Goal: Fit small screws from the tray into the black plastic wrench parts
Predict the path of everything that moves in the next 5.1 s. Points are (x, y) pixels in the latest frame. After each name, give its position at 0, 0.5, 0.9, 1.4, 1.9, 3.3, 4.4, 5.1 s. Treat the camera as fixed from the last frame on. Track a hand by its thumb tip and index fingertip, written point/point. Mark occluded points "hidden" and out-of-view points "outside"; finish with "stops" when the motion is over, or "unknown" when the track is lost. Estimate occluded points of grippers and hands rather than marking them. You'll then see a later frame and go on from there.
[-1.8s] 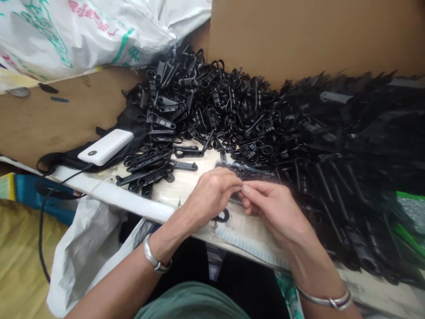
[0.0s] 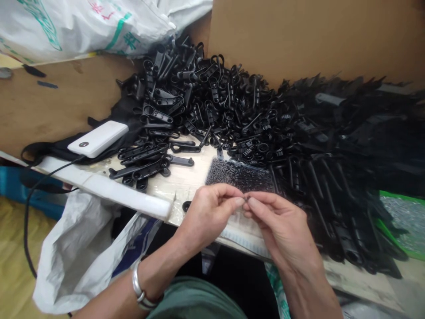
black plastic wrench part: (187, 206) (187, 206) (187, 206) (187, 206) (187, 206) (187, 206) hidden (204, 213)
small screw: (244, 197) (246, 198) (247, 198) (249, 199) (250, 203) (252, 204) (243, 203) (221, 213)
left hand: (243, 200)/(247, 199) (243, 201)/(246, 201) (245, 201)/(248, 202) (246, 204)/(249, 204) (242, 206)/(249, 211) (249, 207)/(252, 208) (227, 201)/(233, 198) (196, 219)/(203, 214)
right hand: (249, 201)/(251, 195) (249, 202)/(250, 195) (252, 202)/(254, 194) (253, 205)/(254, 198) (252, 205)/(254, 199) (254, 210)/(256, 205) (246, 205)/(247, 204) (227, 216)/(224, 220)

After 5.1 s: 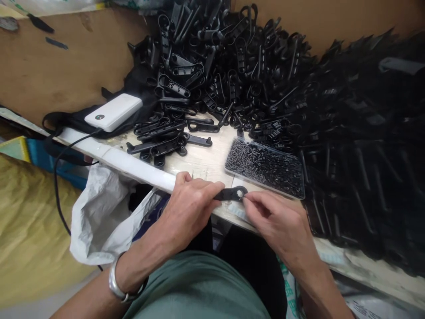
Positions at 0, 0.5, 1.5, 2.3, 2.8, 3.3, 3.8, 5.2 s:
black plastic wrench part: (226, 194) (222, 193) (221, 190) (222, 189) (229, 188) (247, 197) (260, 199) hidden
left hand: (215, 200)/(222, 195) (215, 200)/(221, 194) (219, 202)/(228, 203) (218, 200)/(224, 205) (215, 197)/(236, 197) (227, 211)/(255, 205) (241, 210)/(263, 193) (188, 149)/(188, 148)
right hand: (249, 199)/(246, 203) (242, 199)/(244, 211) (250, 200)/(246, 211) (236, 195)/(234, 206) (264, 200)/(256, 196) (270, 199)/(263, 185) (262, 197)/(260, 184) unknown

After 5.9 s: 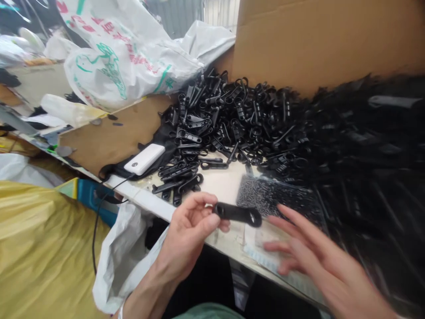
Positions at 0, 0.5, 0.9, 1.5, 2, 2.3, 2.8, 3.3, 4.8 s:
black plastic wrench part: (236, 214) (246, 230) stops
clear tray of small screws: (279, 202) (279, 202) (278, 201) (262, 200) (252, 192) stops
small screw: hidden hidden hidden hidden hidden hidden hidden (295, 218) (274, 227)
left hand: (218, 216)/(214, 202) (226, 234)/(242, 226) (233, 210)/(240, 215) (217, 210)/(222, 218) (221, 211)/(232, 216) (210, 199)/(213, 204) (242, 198)/(241, 207) (248, 199)/(249, 207) (275, 227)/(275, 228)
right hand: (296, 238)/(287, 212) (274, 222)/(264, 215) (335, 227)/(324, 219) (324, 246)/(307, 237) (311, 223)/(303, 215) (267, 205)/(262, 203) (273, 202)/(268, 204) (299, 223)/(296, 220) (280, 236)/(280, 231)

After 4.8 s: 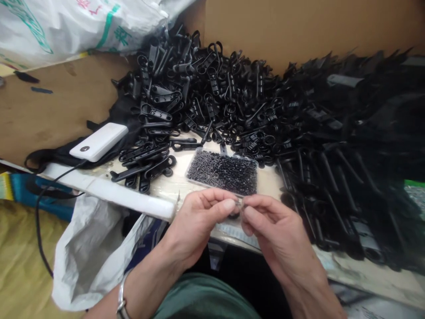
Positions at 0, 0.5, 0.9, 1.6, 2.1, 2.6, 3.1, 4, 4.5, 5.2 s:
small screw: (240, 203) (242, 209) (244, 203) (239, 183) (243, 192) (246, 199) (249, 201) (253, 206) (252, 206) (242, 199)
left hand: (241, 203)/(241, 204) (244, 208)/(250, 208) (238, 209)/(246, 221) (237, 185)/(240, 188) (242, 195)/(247, 200) (245, 200)/(250, 203) (248, 202)/(255, 206) (249, 206)/(259, 208) (250, 207)/(258, 212) (242, 202)/(246, 210)
right hand: (245, 211)/(246, 205) (244, 213)/(246, 207) (246, 210)/(246, 206) (241, 185)/(243, 181) (249, 196)/(247, 190) (252, 203)/(252, 194) (255, 207)/(254, 199) (255, 209)/(253, 203) (255, 208)/(251, 206) (245, 200)/(243, 203)

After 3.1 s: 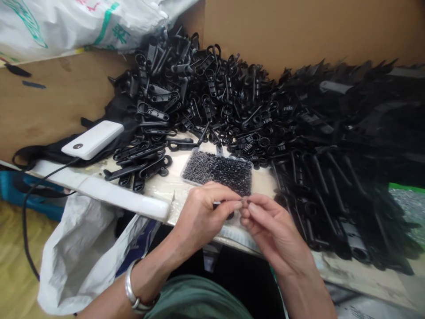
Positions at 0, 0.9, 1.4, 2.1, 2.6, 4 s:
black plastic wrench part: (228, 214) (228, 214) (228, 214) (228, 214) (224, 212) (220, 210)
small screw: (243, 201) (246, 206) (245, 206) (236, 199) (246, 212) (244, 217)
left hand: (242, 202)/(248, 206) (243, 206)/(252, 208) (244, 207)/(252, 211) (236, 202)/(240, 209) (222, 209)/(220, 222) (216, 211)/(222, 207)
right hand: (249, 206)/(248, 199) (249, 209)/(247, 203) (249, 208)/(245, 206) (239, 200)/(237, 203) (247, 214)/(247, 215) (246, 218)/(245, 218)

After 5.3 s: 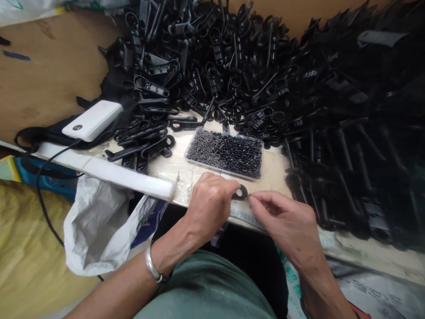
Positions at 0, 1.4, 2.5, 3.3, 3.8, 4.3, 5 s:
black plastic wrench part: (237, 192) (225, 197) (225, 194) (228, 194) (239, 202) (252, 197) (277, 149)
left hand: (231, 187)/(238, 194) (222, 203)/(231, 193) (219, 204)/(233, 209) (211, 204)/(233, 206) (225, 213)/(252, 208) (247, 221)/(270, 206) (144, 158)/(145, 157)
right hand: (255, 199)/(251, 203) (242, 202)/(241, 211) (249, 201)/(247, 210) (253, 197)/(251, 201) (265, 201)/(256, 187) (273, 190)/(262, 176) (291, 149)/(274, 141)

